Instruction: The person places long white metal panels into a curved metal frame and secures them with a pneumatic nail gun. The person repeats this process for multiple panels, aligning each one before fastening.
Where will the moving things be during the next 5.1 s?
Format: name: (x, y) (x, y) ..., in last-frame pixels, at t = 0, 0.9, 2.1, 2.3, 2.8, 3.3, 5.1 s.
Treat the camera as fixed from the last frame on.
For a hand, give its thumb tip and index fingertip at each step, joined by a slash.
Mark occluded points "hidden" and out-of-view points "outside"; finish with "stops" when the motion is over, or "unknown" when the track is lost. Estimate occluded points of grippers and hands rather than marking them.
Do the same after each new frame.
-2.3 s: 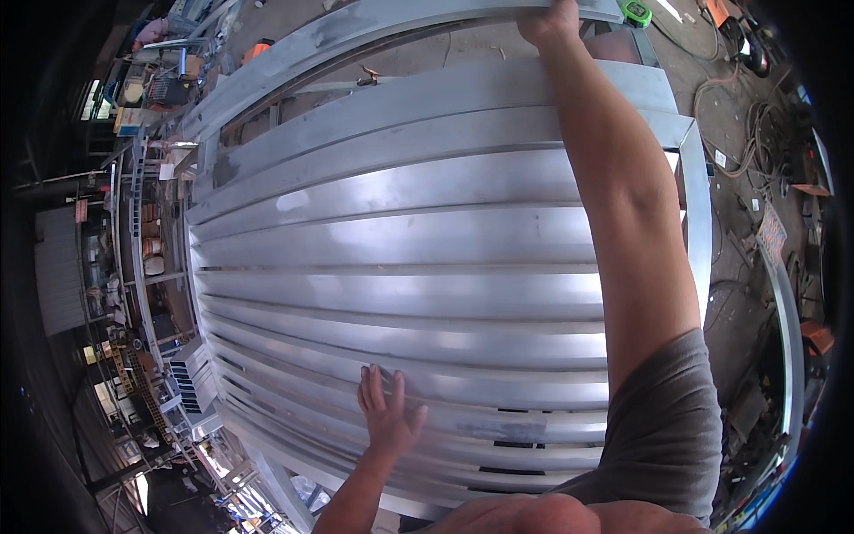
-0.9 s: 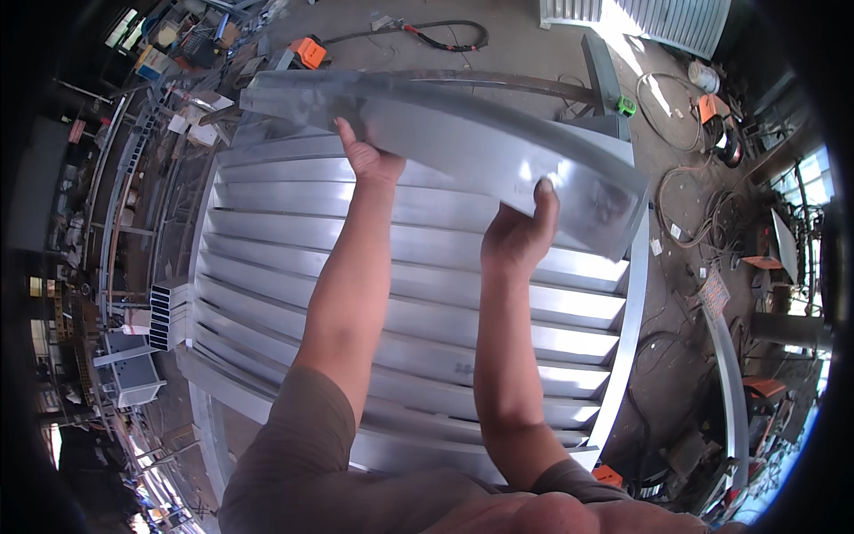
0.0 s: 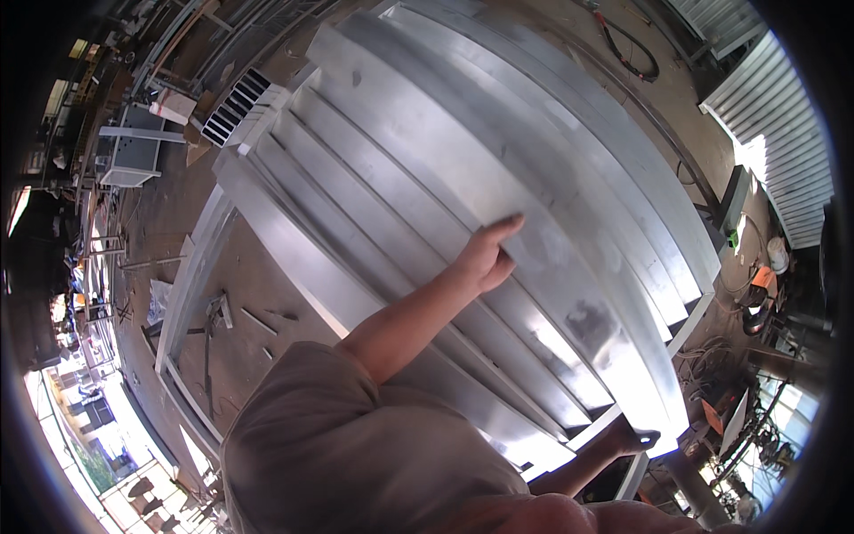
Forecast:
long silver metal slat: (514, 214) (414, 271) (420, 319) (356, 342) outside (362, 449) (392, 391)
long silver metal slat: (536, 190) (448, 241) (427, 291) stops
left hand: (513, 215)/(529, 212) (389, 254)/(408, 246) (358, 367)/(385, 347) (304, 458)/(328, 403) outside (344, 462)/(367, 468) (314, 335)/(335, 319)
right hand: (657, 429)/(659, 417) (592, 435)/(595, 420) (556, 486)/(559, 480) (522, 493)/(524, 484) (395, 480)/(394, 471) outside/(474, 533) (448, 450)/(451, 438)

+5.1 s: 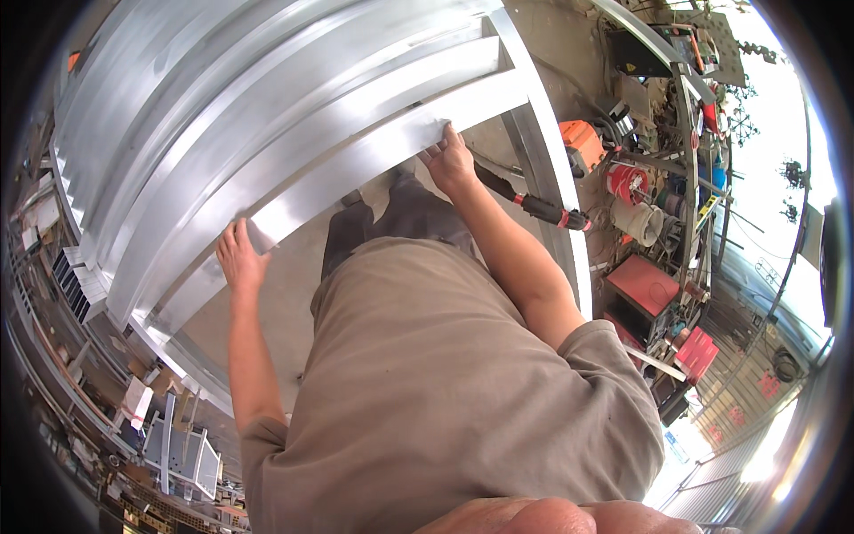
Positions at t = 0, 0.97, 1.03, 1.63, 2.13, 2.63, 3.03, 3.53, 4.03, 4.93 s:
long silver metal slat: (340, 171) (334, 172) (334, 173) (331, 176) (296, 203) (339, 172) stops
left hand: (264, 254)/(241, 218) (263, 249)/(243, 214) (263, 249)/(243, 214) (264, 247)/(243, 213) (272, 242)/(251, 210) (284, 229)/(273, 186) stops
right hand: (450, 126)/(438, 122) (449, 124)/(433, 120) (449, 124)/(434, 119) (458, 114)/(445, 111) (471, 111)/(447, 111) (461, 116)/(445, 115) (462, 114)/(442, 114) (457, 113)/(444, 112) (461, 113)/(443, 113) (463, 131)/(458, 134)

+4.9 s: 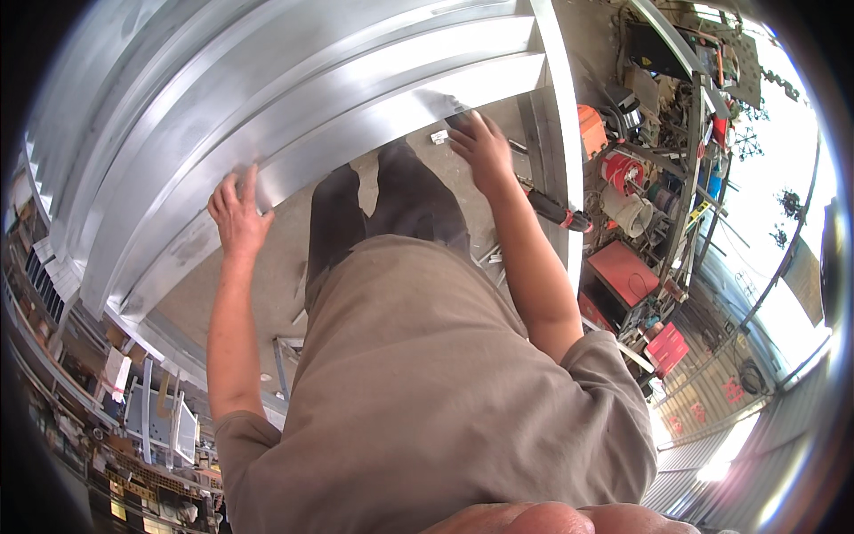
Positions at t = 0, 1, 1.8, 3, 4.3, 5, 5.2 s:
long silver metal slat: (331, 142) (341, 130) (325, 146) (302, 167) stops
red-handled gun tool with black hose: (582, 222) (573, 208) (774, 239) (573, 25) (569, 23) (561, 21) (561, 21)
left hand: (265, 209)/(253, 165) (249, 221)/(235, 173) (259, 210)/(251, 165) (265, 207)/(258, 162) stops
right hand: (476, 115)/(467, 115) (568, 195)/(562, 198) (778, 275)/(770, 199) (567, 46)/(590, 53) (564, 46)/(585, 53) stops

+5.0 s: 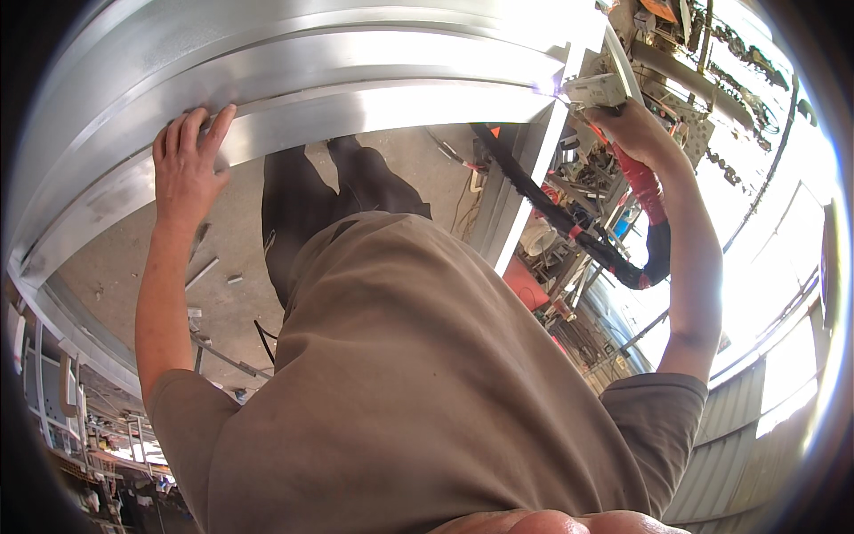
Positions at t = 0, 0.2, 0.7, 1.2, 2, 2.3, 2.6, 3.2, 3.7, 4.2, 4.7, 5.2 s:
long silver metal slat: (274, 127) (273, 127) (271, 128) (271, 128) (288, 119) (281, 122) (274, 126) (270, 127) (269, 127) (268, 127) (297, 107) (297, 107)
red-handled gun tool with black hose: (611, 100) (611, 100) (610, 97) (612, 98) (635, 138) (619, 107) (609, 96) (602, 89) (601, 88) (604, 90) (672, 151) (583, 221)
right hand: (591, 111)/(598, 120) (590, 111)/(598, 120) (590, 110)/(601, 126) (592, 110)/(601, 122) (619, 152)/(620, 148) (597, 119)/(603, 127) (590, 108)/(599, 120) (584, 102)/(601, 121) (584, 102)/(602, 121) (586, 107)/(601, 121) (657, 171)/(653, 166) (584, 215)/(576, 214)

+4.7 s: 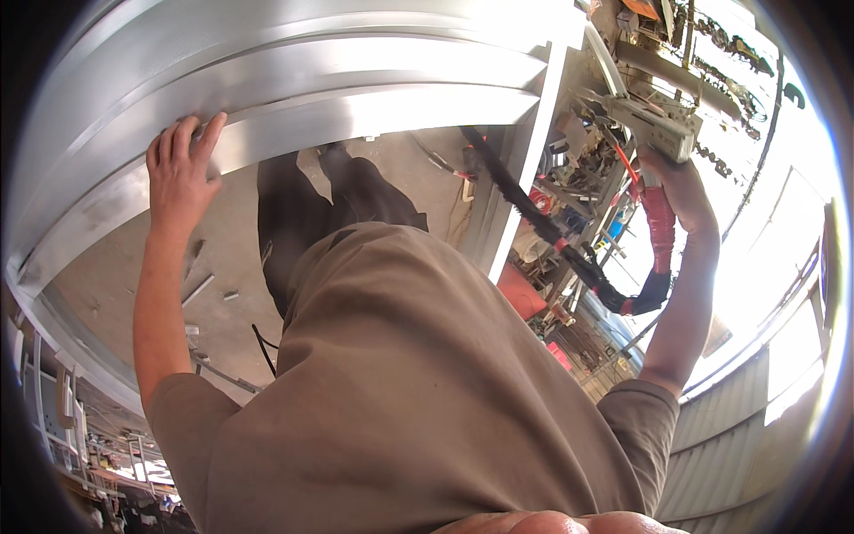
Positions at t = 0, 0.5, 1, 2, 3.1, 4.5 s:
long silver metal slat: (220, 44) (220, 44) outside (313, 90) (282, 167) (271, 155)
red-handled gun tool with black hose: (658, 139) (575, 220) (507, 223) hidden hidden (507, 280)
left hand: (203, 171)/(219, 110) (212, 172)/(209, 107) (186, 59)/outside (297, 176)/(332, 60) (203, 225)/(177, 217) (157, 229)/(132, 205)
right hand: (645, 159)/(641, 156) (577, 215)/(568, 214) (506, 219)/(500, 220) (552, 140)/(531, 112) (514, 166)/(496, 150) (414, 151)/(399, 144)

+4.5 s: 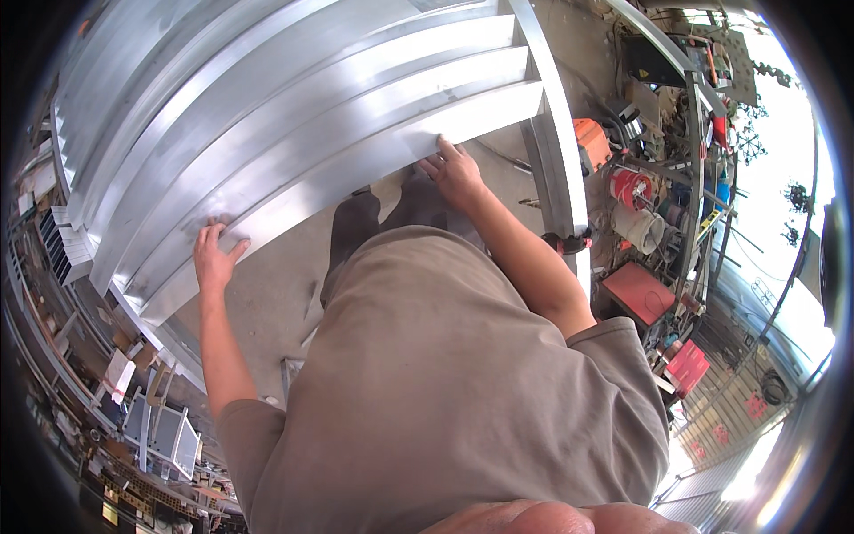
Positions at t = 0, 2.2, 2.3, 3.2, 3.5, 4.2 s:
red-handled gun tool with black hose: (582, 240) (582, 240) (582, 240) (639, 201) (752, 249) (621, 51)
right hand: (444, 138)/(435, 138) (558, 171)/(555, 167) (583, 177)/(581, 175) (631, 218)/(627, 218) (751, 254)/(750, 236) (642, 85)/(641, 78)

